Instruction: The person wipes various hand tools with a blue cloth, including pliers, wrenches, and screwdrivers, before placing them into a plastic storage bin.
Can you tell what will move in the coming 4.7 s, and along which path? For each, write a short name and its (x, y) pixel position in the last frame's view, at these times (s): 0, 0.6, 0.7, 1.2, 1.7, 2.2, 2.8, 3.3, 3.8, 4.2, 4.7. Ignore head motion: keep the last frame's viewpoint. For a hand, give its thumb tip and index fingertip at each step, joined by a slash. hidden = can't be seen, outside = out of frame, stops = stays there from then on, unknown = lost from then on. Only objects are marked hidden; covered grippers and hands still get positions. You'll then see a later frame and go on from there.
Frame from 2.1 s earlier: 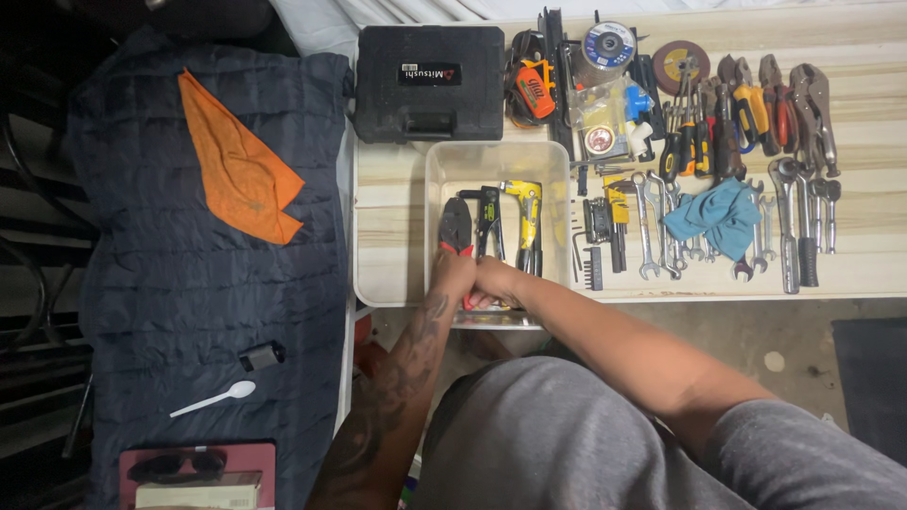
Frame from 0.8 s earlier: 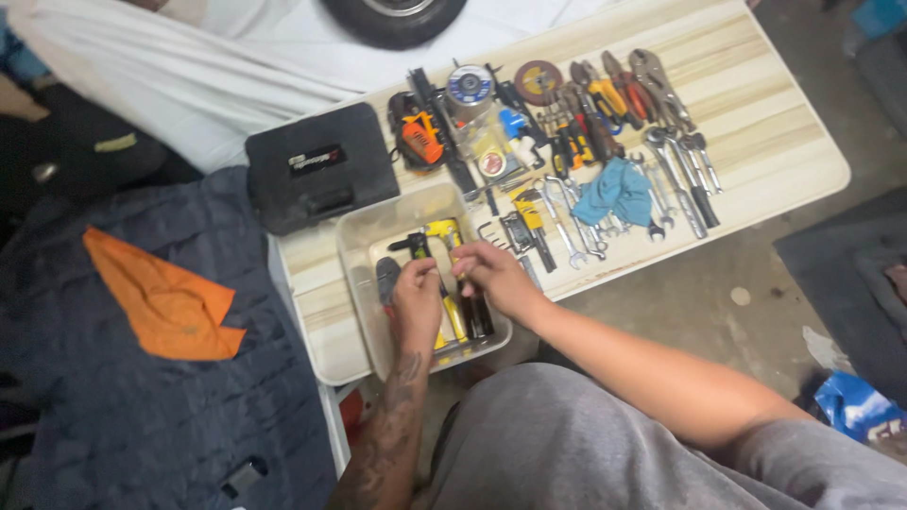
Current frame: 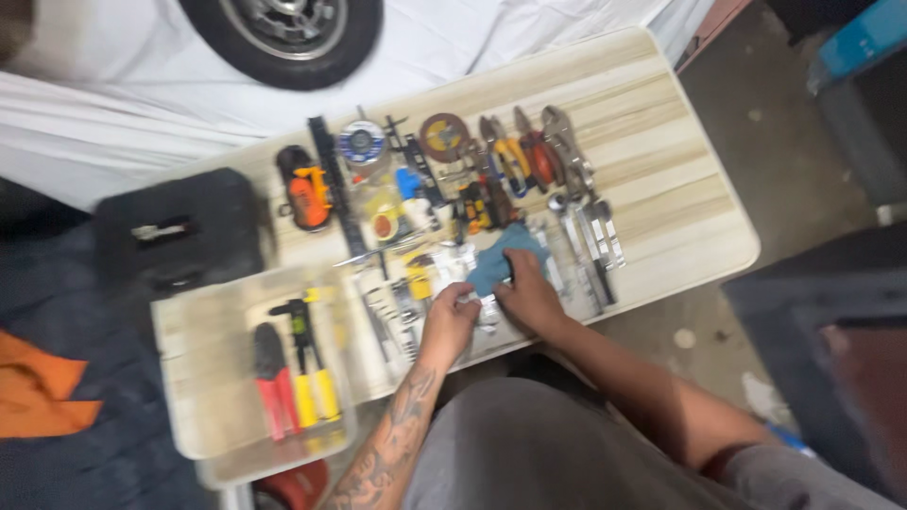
blue cloth: (503, 258) (503, 258) (503, 258) (503, 258) (528, 249) (498, 256) (465, 231) (434, 276) (476, 232) (424, 280) (424, 277)
large silver locking pliers: (567, 147) (567, 147) (572, 147) (581, 143) (481, 235) (452, 281) (464, 295) (453, 336) (455, 299) (423, 318) (442, 325)
left hand: (478, 301)/(471, 286) (571, 226)/(563, 221) (572, 221)/(566, 221) (582, 189)/(579, 188) (503, 246)/(505, 242) (472, 295)/(467, 282) (477, 330)/(474, 307) (461, 329)/(452, 286) (455, 315)/(462, 313) (381, 308)/(417, 273) (410, 311)/(450, 303)
right hand: (498, 287)/(508, 256) (590, 196)/(604, 184) (587, 195)/(600, 181) (604, 165)/(598, 182) (544, 257)/(543, 243) (513, 260)/(509, 252) (472, 199)/(467, 216) (425, 311)/(411, 273) (486, 185)/(468, 196) (417, 332)/(401, 284) (437, 298)/(429, 251)

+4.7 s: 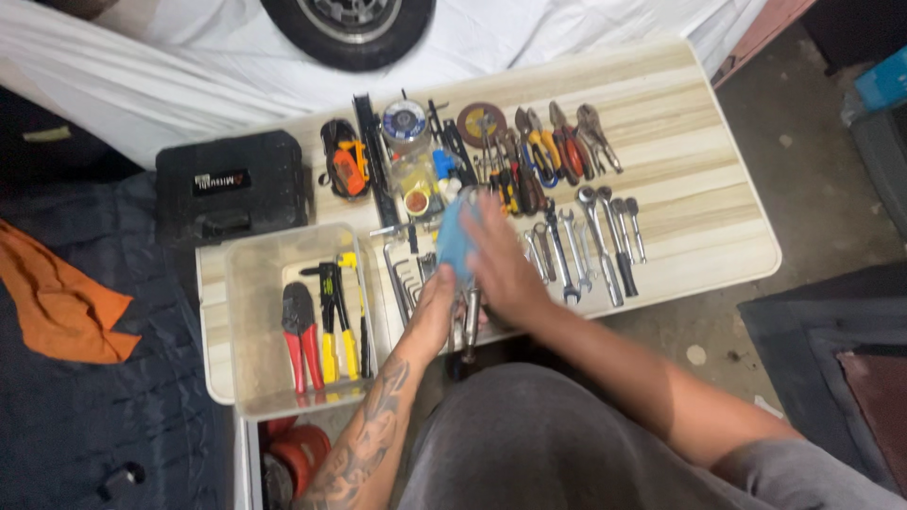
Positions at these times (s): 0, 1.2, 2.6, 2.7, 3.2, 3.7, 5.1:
blue cloth: (458, 237) (445, 232) (455, 221) (456, 215) (517, 208) (519, 215) (564, 260)
large silver locking pliers: (466, 290) (449, 281) (466, 287) (469, 286) (495, 252) (504, 255) (466, 232)
left hand: (441, 266)/(477, 269) (447, 254)/(447, 224) (450, 255)/(471, 242) (451, 249)/(479, 252) (498, 244)/(509, 257) (491, 236)/(522, 251) (447, 231)/(485, 235)
right hand: (470, 254)/(467, 208) (455, 266)/(443, 231) (462, 254)/(468, 203) (463, 244)/(470, 189) (512, 169)/(508, 165) (523, 207)/(521, 203) (557, 250)/(546, 243)

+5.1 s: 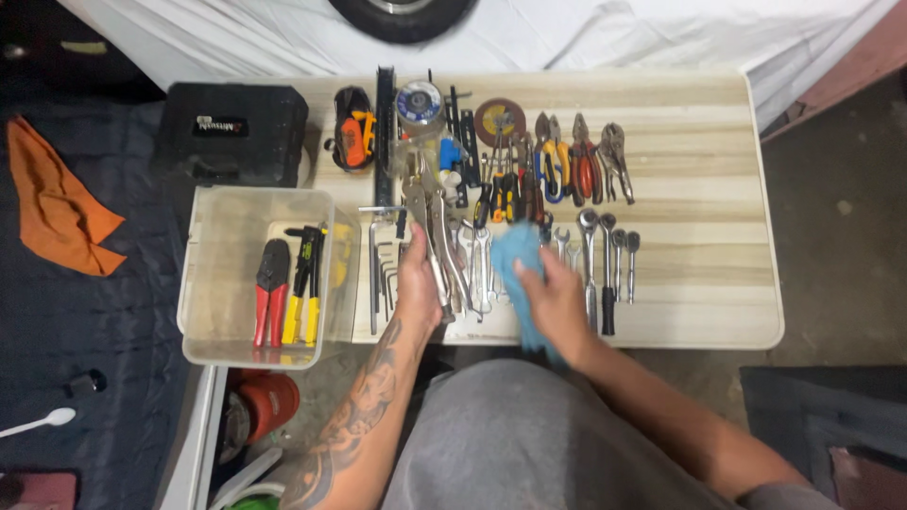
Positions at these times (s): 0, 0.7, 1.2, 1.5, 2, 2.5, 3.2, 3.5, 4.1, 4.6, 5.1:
blue cloth: (522, 276) (476, 240) (478, 208) (513, 228) (518, 218) (496, 236) (494, 275) (504, 260) (483, 203) (511, 242) (492, 242)
large silver locking pliers: (431, 227) (452, 239) (479, 276) (468, 272) (480, 247) (474, 255) (465, 244) (462, 236) (469, 267) (457, 258) (459, 255)
left hand: (411, 222)/(450, 234) (428, 234)/(474, 242) (469, 256)/(486, 285) (476, 282)/(480, 271) (489, 269)/(491, 259) (461, 252)/(482, 268) (447, 243)/(473, 257) (448, 231)/(474, 249) (449, 238)/(481, 287) (420, 230)/(469, 282) (434, 227)/(492, 248)
right hand: (516, 264)/(510, 256) (491, 263)/(488, 230) (467, 213)/(486, 215) (450, 254)/(458, 240) (535, 180)/(518, 180) (503, 236)/(497, 223) (493, 257)/(491, 249) (472, 283)/(467, 266) (499, 204)/(497, 171) (530, 234)/(520, 220) (467, 281)/(458, 250)

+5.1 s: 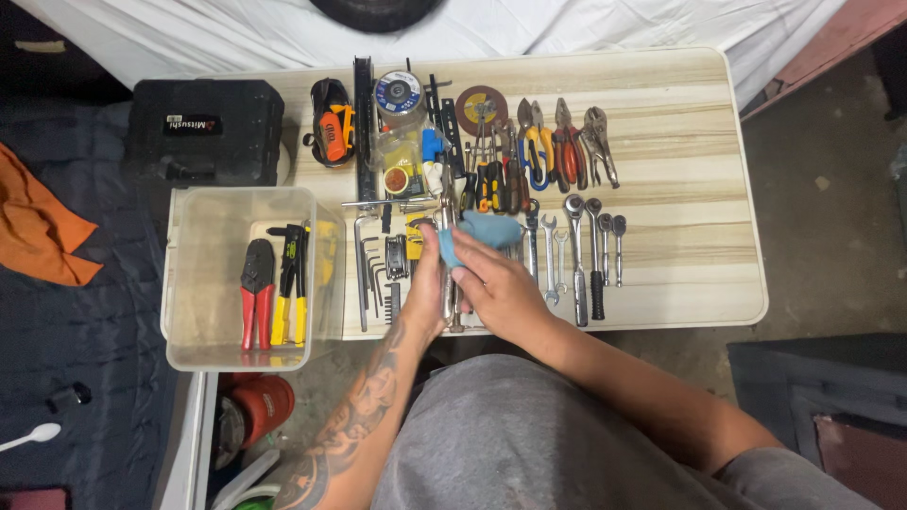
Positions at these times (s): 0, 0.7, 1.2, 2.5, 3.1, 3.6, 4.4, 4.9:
blue cloth: (482, 234) (461, 243) (489, 233) (472, 240) stops
large silver locking pliers: (449, 248) (415, 261) (384, 251) (331, 266) (316, 258) (323, 270) stops
left hand: (422, 221)/(483, 240) (419, 239)/(425, 236) (413, 262)/(411, 259) (336, 277)/(338, 281) (320, 274)/(319, 285) (332, 252)/(337, 255) (521, 231)/(517, 226) (592, 196)/(587, 193)
right hand: (458, 274)/(447, 243) (485, 260)/(477, 246) (441, 272)/(436, 255) (297, 326)/(312, 317) (289, 330)/(295, 326) (347, 279)/(346, 262) (546, 234)/(547, 221) (618, 179)/(629, 174)

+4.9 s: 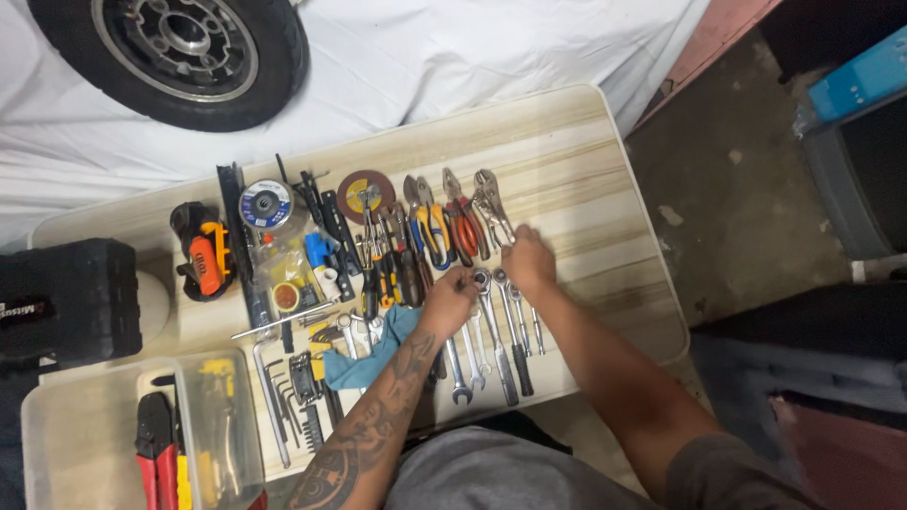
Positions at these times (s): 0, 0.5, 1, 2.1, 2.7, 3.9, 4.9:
blue cloth: (376, 353) (376, 353) (412, 342) (337, 398) (339, 373) (299, 454) (302, 381)
small worn locking pliers: (493, 208) (496, 218) (362, 343) (304, 425) (302, 425) (240, 383) (321, 422)
left hand: (477, 285)/(474, 278) (475, 264)/(481, 273) (371, 348)/(382, 334) (308, 450)/(325, 436) (293, 453)/(315, 447) (216, 400)/(249, 378) (275, 409)/(341, 410)
right hand: (508, 248)/(518, 239) (507, 252)/(509, 255) (424, 357)/(432, 333) (323, 334)/(303, 341) (334, 331)/(346, 301) (294, 455)/(290, 421) (301, 426)/(294, 377)

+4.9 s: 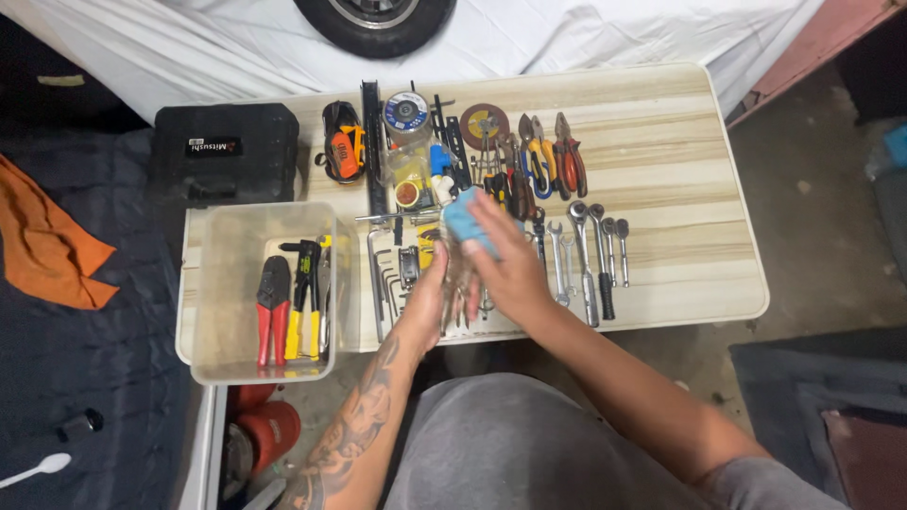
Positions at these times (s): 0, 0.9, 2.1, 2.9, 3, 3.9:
blue cloth: (466, 220) (481, 237) (498, 254) (473, 301) (484, 298) (460, 223)
small worn locking pliers: (456, 276) (482, 279) (474, 273) (436, 245) (440, 247) (469, 285)
left hand: (435, 243)/(478, 266) (489, 301)/(494, 289) (459, 250)/(494, 272) (421, 230)/(445, 231) (418, 235)/(443, 231) (457, 241)/(479, 266)
right hand: (472, 245)/(472, 205) (462, 238)/(474, 238) (499, 230)/(481, 217) (482, 300)/(466, 289) (505, 262)/(491, 250) (457, 226)/(455, 187)

